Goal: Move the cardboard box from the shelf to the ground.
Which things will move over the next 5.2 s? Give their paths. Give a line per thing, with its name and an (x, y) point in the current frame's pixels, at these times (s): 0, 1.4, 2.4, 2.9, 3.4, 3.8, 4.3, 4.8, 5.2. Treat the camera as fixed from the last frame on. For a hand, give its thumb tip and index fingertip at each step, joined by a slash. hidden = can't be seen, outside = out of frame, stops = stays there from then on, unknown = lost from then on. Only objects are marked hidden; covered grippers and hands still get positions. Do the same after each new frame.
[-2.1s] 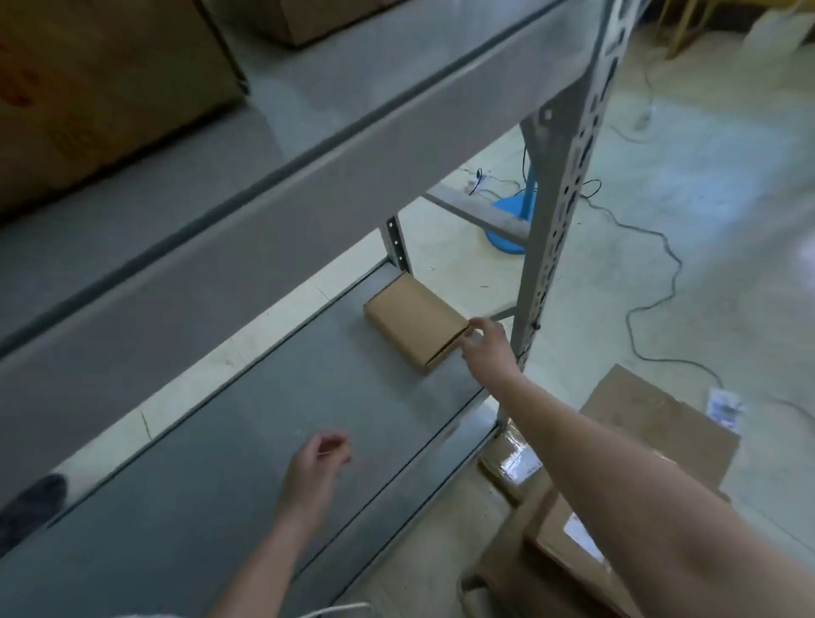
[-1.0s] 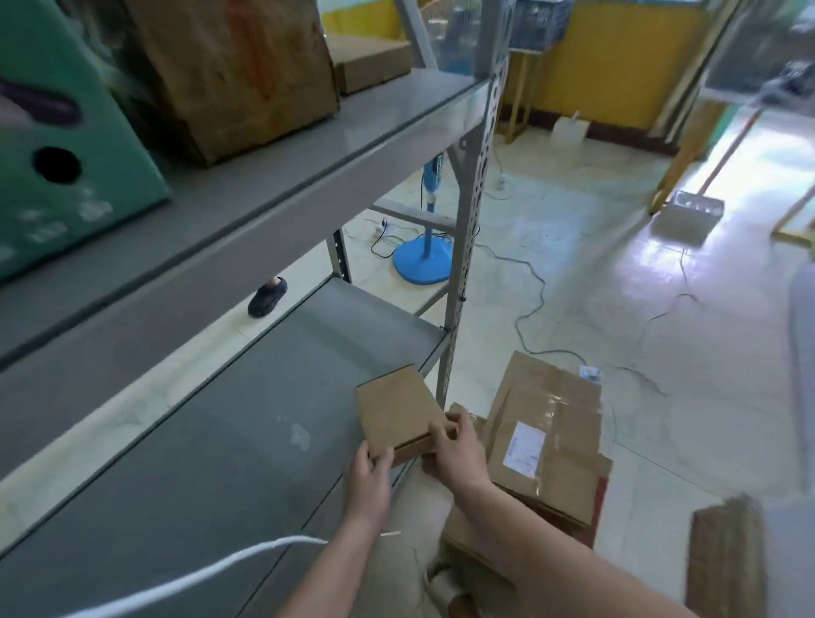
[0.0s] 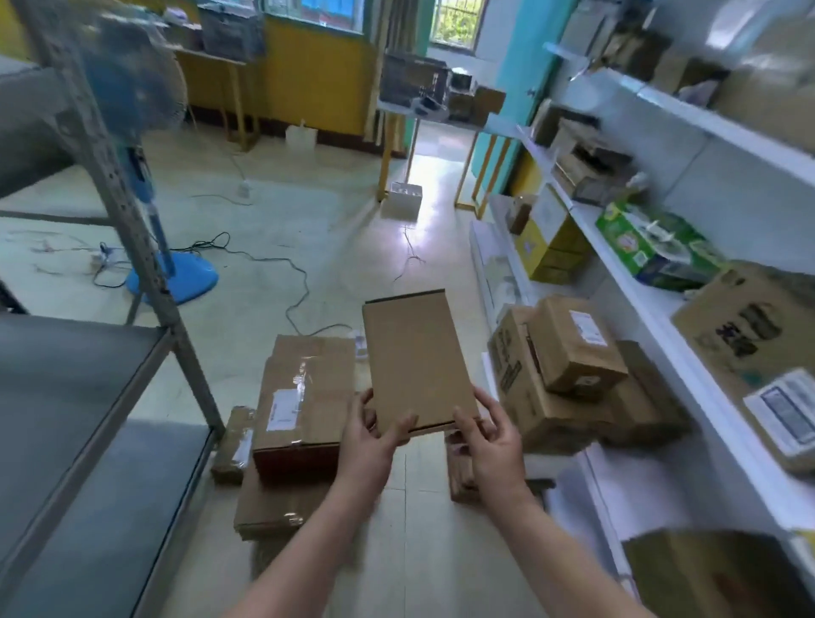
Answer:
flat plain brown cardboard box: (418, 361) (604, 330) (587, 333) stops
left hand: (414, 416)/(386, 388) (608, 336)/(597, 324) (584, 317)/(581, 311) (456, 440)/(458, 442) unknown
right hand: (453, 413)/(467, 387) (653, 347)/(650, 340) (631, 324)/(623, 319) (515, 381)/(508, 377) unknown

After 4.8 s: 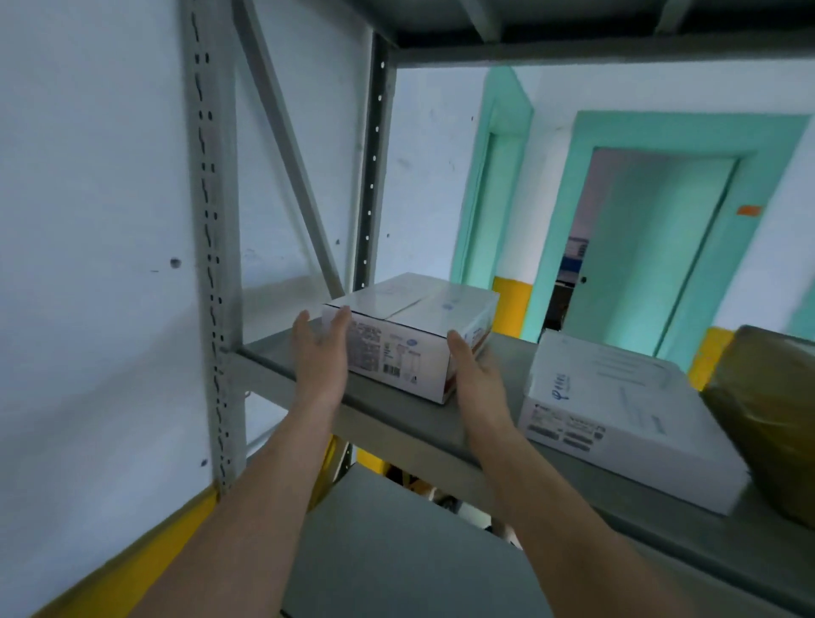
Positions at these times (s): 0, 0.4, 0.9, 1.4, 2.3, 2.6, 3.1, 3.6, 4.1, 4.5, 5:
white milk carton box with red lettering: (410, 331) (399, 334) (708, 483) hidden hidden hidden hidden hidden hidden hidden hidden
left hand: (346, 306)/(308, 307) (356, 305)/(336, 313) (566, 483)/(505, 463) unknown
right hand: (446, 328)/(462, 339) (442, 334)/(440, 347) outside unknown

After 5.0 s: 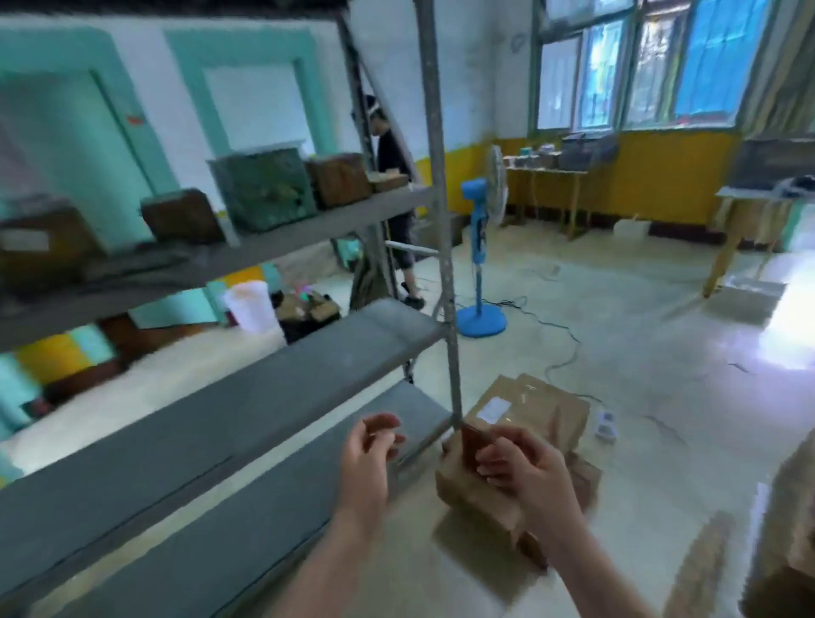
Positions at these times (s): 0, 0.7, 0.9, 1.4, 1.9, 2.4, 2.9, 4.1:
left hand: (385, 438)/(397, 426) outside outside outside outside outside outside outside
right hand: (495, 446)/(484, 442) outside outside outside outside outside outside outside

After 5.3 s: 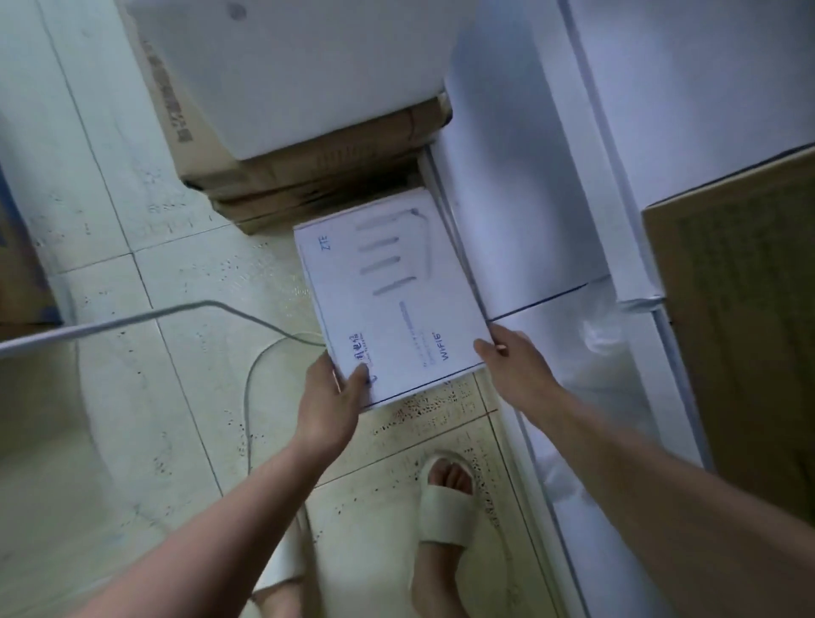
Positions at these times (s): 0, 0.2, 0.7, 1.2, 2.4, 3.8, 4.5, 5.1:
flat white ZTE router box: (391, 296) (391, 296) (394, 289) (336, 275) stops
left hand: (368, 363)/(354, 357) (370, 369)/(350, 336) (381, 368)/(337, 339) unknown
right hand: (481, 335)/(472, 337) (475, 334)/(471, 325) (484, 363)/(490, 344) unknown

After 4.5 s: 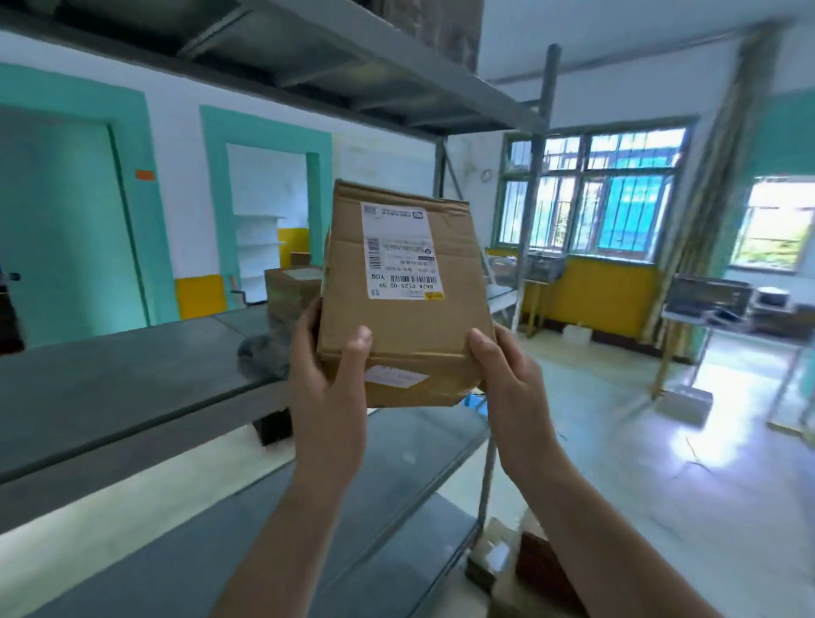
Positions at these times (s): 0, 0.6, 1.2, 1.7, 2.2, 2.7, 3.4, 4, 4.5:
brown parcel with shipping label and small side sticker: (404, 296) outside outside outside outside outside stops
left hand: (362, 331)/(334, 297) outside outside outside outside outside outside (605, 412)/(614, 401) (388, 337)/(396, 329)
right hand: (471, 333)/(457, 327) outside outside outside outside outside outside (668, 414)/(659, 412) (452, 334)/(442, 333)

